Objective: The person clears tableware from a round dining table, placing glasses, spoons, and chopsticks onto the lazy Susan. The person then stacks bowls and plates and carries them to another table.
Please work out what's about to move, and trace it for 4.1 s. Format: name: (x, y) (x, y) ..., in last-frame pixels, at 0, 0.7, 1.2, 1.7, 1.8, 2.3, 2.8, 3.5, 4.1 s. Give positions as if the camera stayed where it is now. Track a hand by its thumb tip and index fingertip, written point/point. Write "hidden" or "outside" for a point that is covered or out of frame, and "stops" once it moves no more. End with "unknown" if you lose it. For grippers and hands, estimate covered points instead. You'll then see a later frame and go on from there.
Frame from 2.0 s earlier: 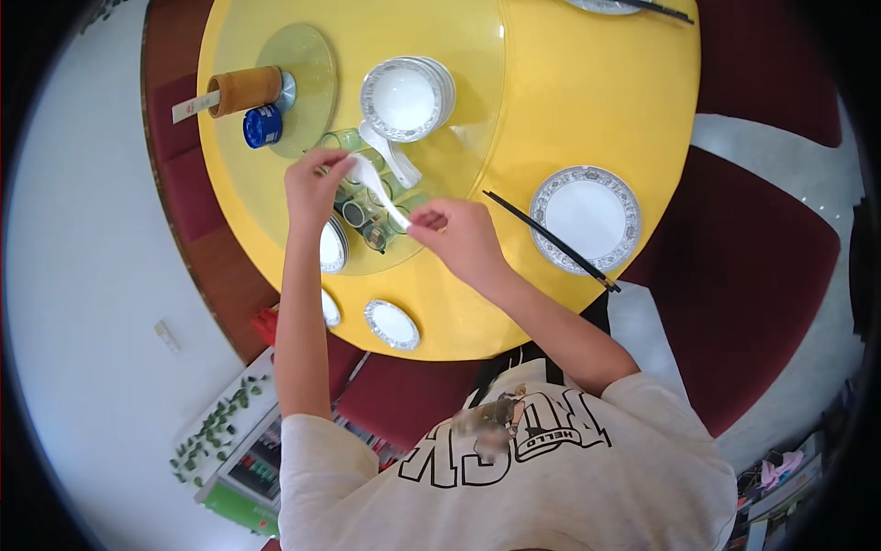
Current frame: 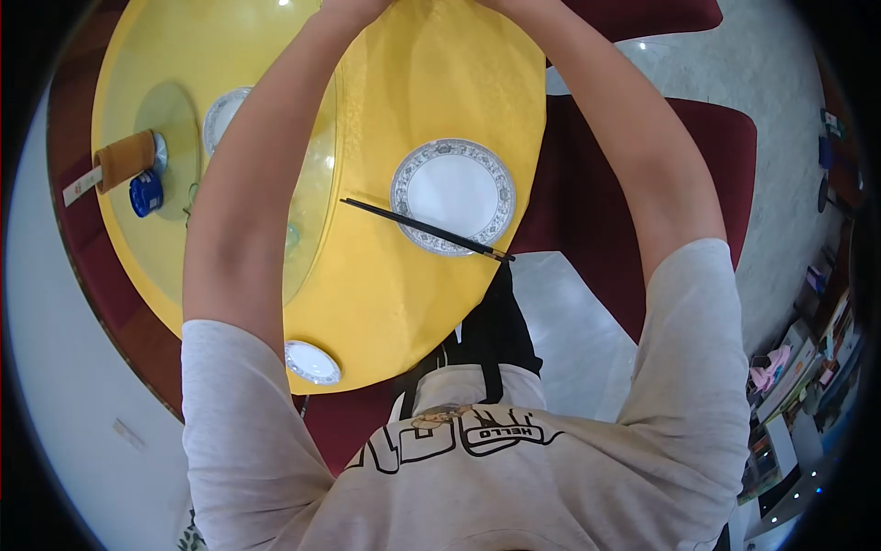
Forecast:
pair of black chopsticks: hidden (399, 1) (416, 36) (401, 245) (400, 249) (379, 269) (340, 326) (245, 415) (229, 392)
pair of black chopsticks: (427, 229) (427, 229) (427, 229) (427, 229) (430, 231) (427, 228) (389, 273) (267, 372) (250, 348)
left hand: outside (376, 15)/(374, 14) (384, 45)/(382, 47) (388, 212)/(389, 210) (390, 217)/(392, 212) (410, 233)/(407, 232) (372, 295)/(368, 290) (250, 395)/(235, 396) (250, 373)/(246, 376)
right hand: outside outside (485, 35)/(483, 37) (463, 229)/(465, 223) (462, 229)/(464, 221) (450, 250)/(460, 243) (413, 297)/(418, 280) (275, 385)/(279, 386) (253, 360)/(255, 359)

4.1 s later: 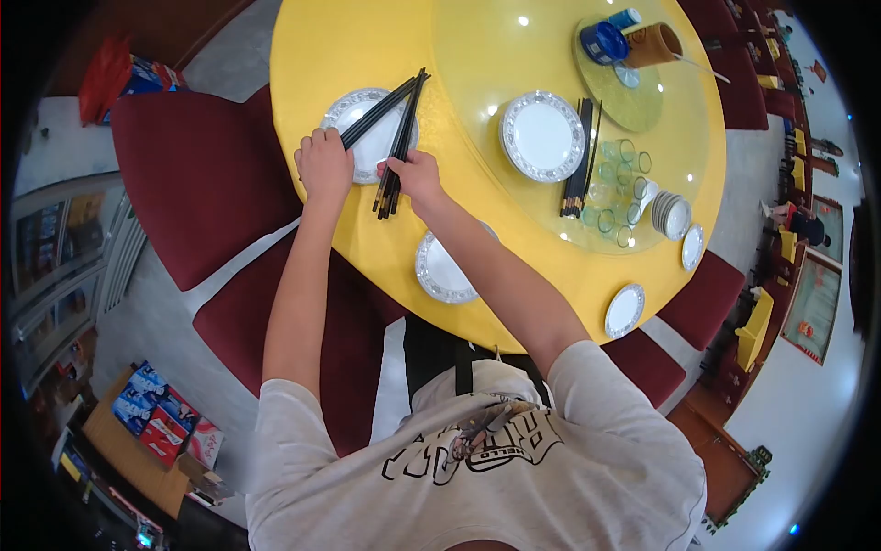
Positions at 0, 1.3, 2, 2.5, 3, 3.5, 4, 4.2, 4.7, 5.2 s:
pair of black chopsticks: (401, 145) (595, 197) (588, 173) (586, 163) (586, 172) hidden hidden hidden hidden hidden
pair of black chopsticks: (395, 147) (595, 200) (589, 175) (587, 165) (588, 175) hidden hidden hidden hidden hidden
bunch of black chopsticks: (368, 120) (583, 189) (576, 165) (575, 157) (573, 164) hidden hidden hidden hidden hidden
white plate with patterned rim: (450, 266) (450, 266) (450, 266) (450, 266) (450, 266) (462, 262) (455, 256) (426, 213) (367, 133) (369, 154)
white plate with patterned rim: (369, 135) (369, 135) (369, 135) (369, 135) (369, 135) (369, 135) (369, 135) (369, 135) (370, 148) (371, 161)
left hand: (346, 152)/(334, 141) (575, 260)/(562, 246) (555, 219)/(565, 221) (559, 205)/(568, 204) (562, 217)/(565, 216) (449, 268)/(444, 251) (416, 259)/(412, 253) (376, 220)/(372, 216) (318, 141)/(310, 143) (325, 163)/(324, 158)
right hand: (390, 159)/(386, 160) (573, 242)/(567, 243) (575, 180)/(575, 177) (569, 180)/(568, 179) (571, 193)/(573, 184) (527, 265)/(531, 253) (492, 267)/(495, 266) (472, 223)/(475, 222) (411, 133)/(418, 133) (419, 155)/(420, 152)

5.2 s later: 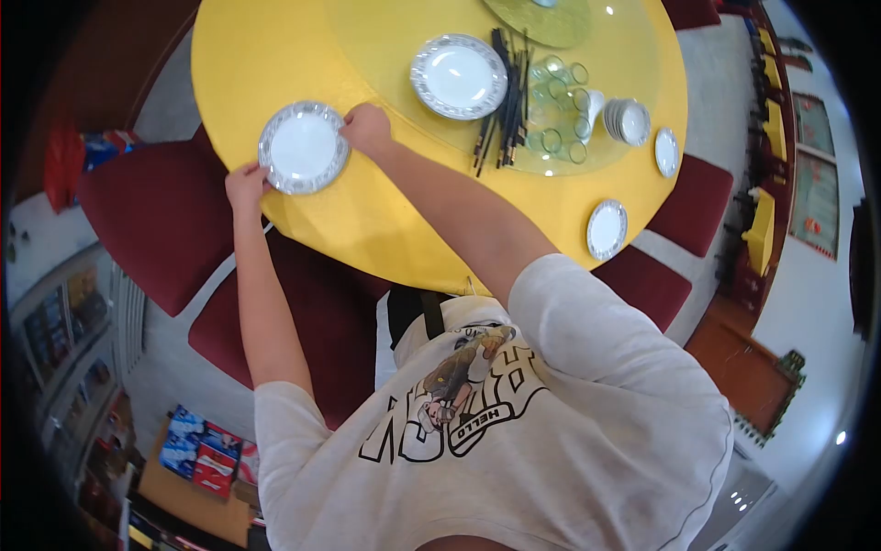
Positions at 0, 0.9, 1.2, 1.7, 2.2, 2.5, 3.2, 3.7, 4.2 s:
white plate with patterned rim: (303, 146) (586, 240) (600, 226) (601, 227) (601, 228) (601, 228) hidden hidden hidden
white plate with patterned rim: (304, 152) (593, 244) hidden hidden hidden hidden hidden hidden hidden
white plate with patterned rim: (666, 152) (666, 152) (666, 152) (666, 152) (666, 152) (660, 161) (625, 230) (618, 231) (609, 230)
left hand: (266, 167)/(265, 163) (576, 229)/(571, 224) (591, 216)/(584, 211) (590, 219)/(583, 213) (647, 159)/(642, 160) (648, 143)/(645, 147) (600, 230)/(595, 233) (589, 232)/(584, 234) (589, 223)/(581, 218)
right hand: (344, 131)/(346, 129) (611, 258)/(610, 256) (623, 243)/(623, 241) (623, 244)/(623, 241) (668, 186)/(662, 184) (661, 172)/(657, 174) (620, 253)/(616, 254) (615, 258)/(616, 261) (618, 241)/(615, 236)

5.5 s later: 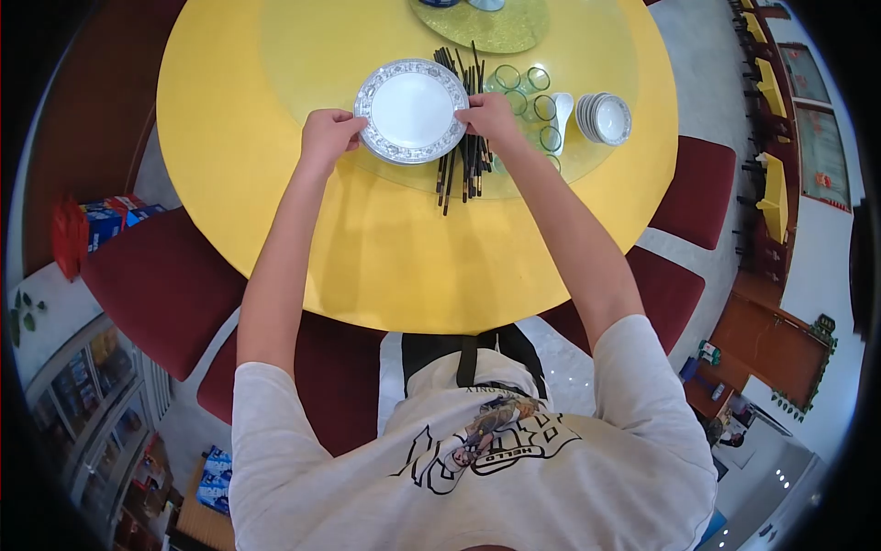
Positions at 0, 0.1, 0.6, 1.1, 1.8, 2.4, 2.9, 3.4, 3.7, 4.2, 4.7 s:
left hand: (364, 118)/(361, 123) (366, 116)/(360, 120) (359, 121)/(352, 127) (362, 122)/(354, 125) (505, 289)/(500, 277) (534, 287)/(538, 262) stops
right hand: (455, 114)/(454, 110) (452, 109)/(453, 106) (448, 114)/(451, 109) (449, 111)/(450, 103) (551, 277)/(549, 269) (589, 245)/(600, 227) (583, 247)/(594, 226) unknown

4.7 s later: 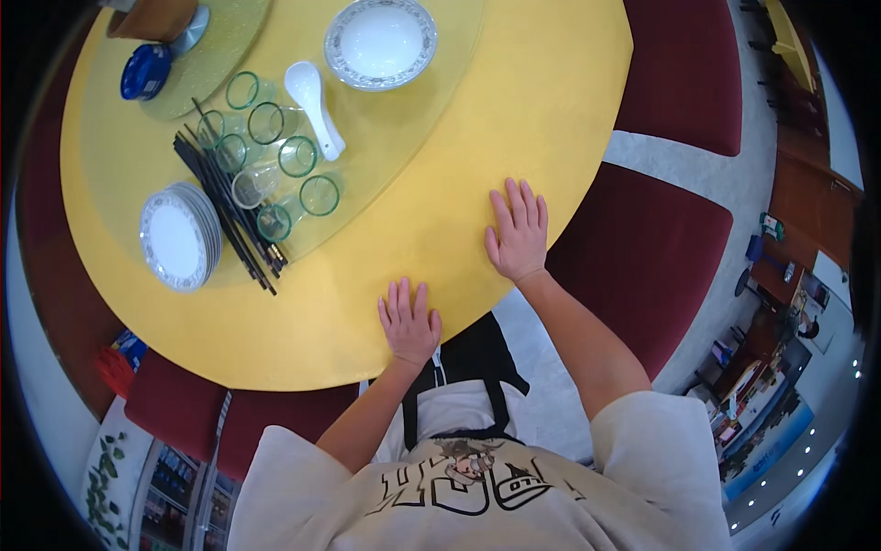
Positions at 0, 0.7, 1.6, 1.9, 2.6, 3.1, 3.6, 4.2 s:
stack of white bowls: (380, 44) (385, 60) (433, 209) (429, 392) (643, 510) (689, 468) (781, 371) (831, 252)
left hand: (434, 312)/(420, 284) (362, 91)/(323, 91) (403, 243)/(377, 193) (412, 423)/(393, 378) (644, 530)/(667, 499) (696, 476)/(710, 454) (787, 376)/(797, 352) (838, 255)/(838, 232)
right hand: (492, 230)/(497, 193) (440, 4)/outside (466, 220)/(455, 159) (458, 418)/(454, 373) (639, 516)/(666, 509) (685, 480)/(700, 471) (781, 382)/(794, 368) (832, 264)/(838, 252)

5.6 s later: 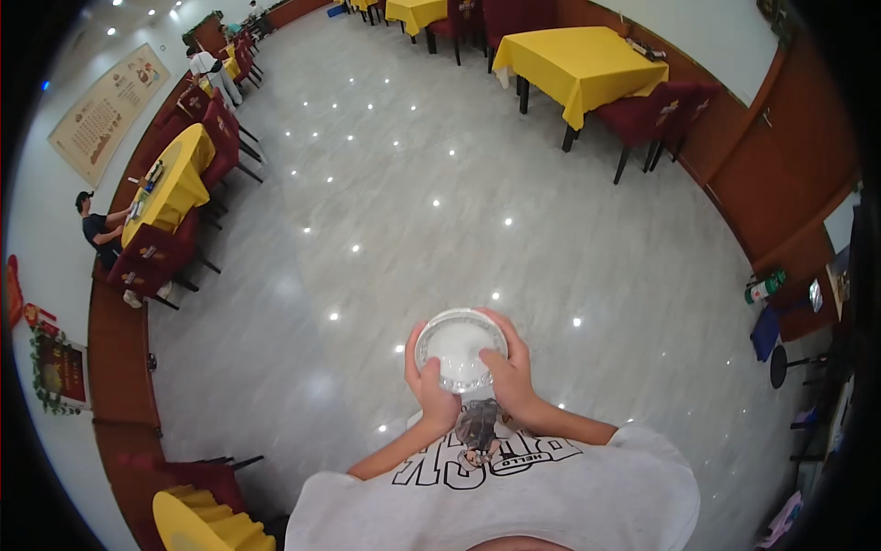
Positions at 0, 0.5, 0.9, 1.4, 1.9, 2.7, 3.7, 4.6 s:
stack of white bowls: (461, 351) (494, 98) (547, 62) (528, 35) (528, 7) (549, 16) (561, 25) (559, 25)
left hand: (436, 358)/(426, 323) (473, 146)/(470, 132) (526, 94)/(526, 89) (512, 56)/(509, 56) (519, 27)/(520, 28) (539, 26)/(540, 29) (557, 34)/(562, 35) (535, 55)/(534, 54)
right hand: (487, 356)/(481, 317) (510, 149)/(510, 128) (549, 102)/(553, 95) (531, 61)/(530, 60) (533, 28)/(538, 27) (548, 31)/(551, 36) (562, 38)/(569, 42) (532, 57)/(531, 59)

